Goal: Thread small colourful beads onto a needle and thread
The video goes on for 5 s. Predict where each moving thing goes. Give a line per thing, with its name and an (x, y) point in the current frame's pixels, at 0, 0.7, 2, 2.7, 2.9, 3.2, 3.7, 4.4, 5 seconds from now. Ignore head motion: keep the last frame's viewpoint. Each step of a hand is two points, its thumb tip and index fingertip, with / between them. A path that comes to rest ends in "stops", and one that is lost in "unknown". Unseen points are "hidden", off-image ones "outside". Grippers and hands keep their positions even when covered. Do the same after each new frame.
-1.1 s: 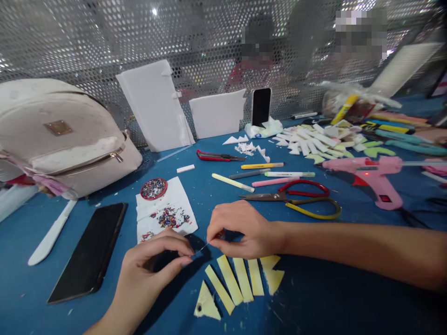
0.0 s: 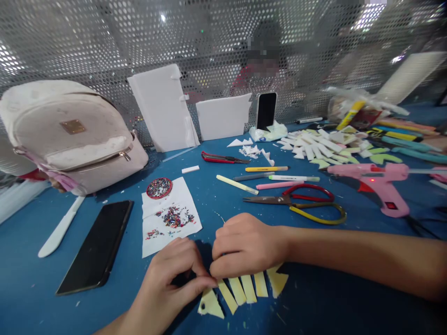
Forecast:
tiny colourful bead: hidden hidden (170, 227) (198, 258) (199, 259) (199, 258) (199, 259) (194, 255) (197, 256)
left hand: (221, 279)/(205, 287) (168, 225)/(169, 225) (167, 225)/(165, 230) (194, 252)/(196, 246) (195, 254)/(198, 247) (194, 253)/(195, 248) (194, 254)/(194, 249) stops
right hand: (213, 272)/(212, 271) (214, 250)/(215, 251) (213, 249)/(215, 251) (215, 246)/(217, 247) (214, 246)/(218, 249) (214, 249)/(217, 251) (213, 249)/(216, 250) (212, 244)/(215, 246) (210, 248)/(214, 250)

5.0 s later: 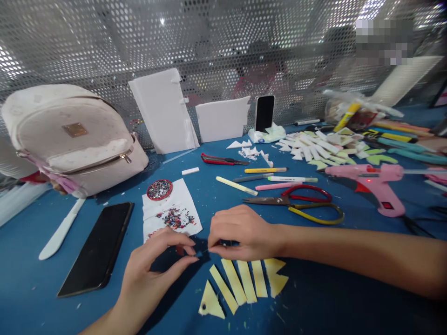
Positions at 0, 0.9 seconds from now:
left hand: (193, 252)/(192, 248) (205, 252)/(200, 247)

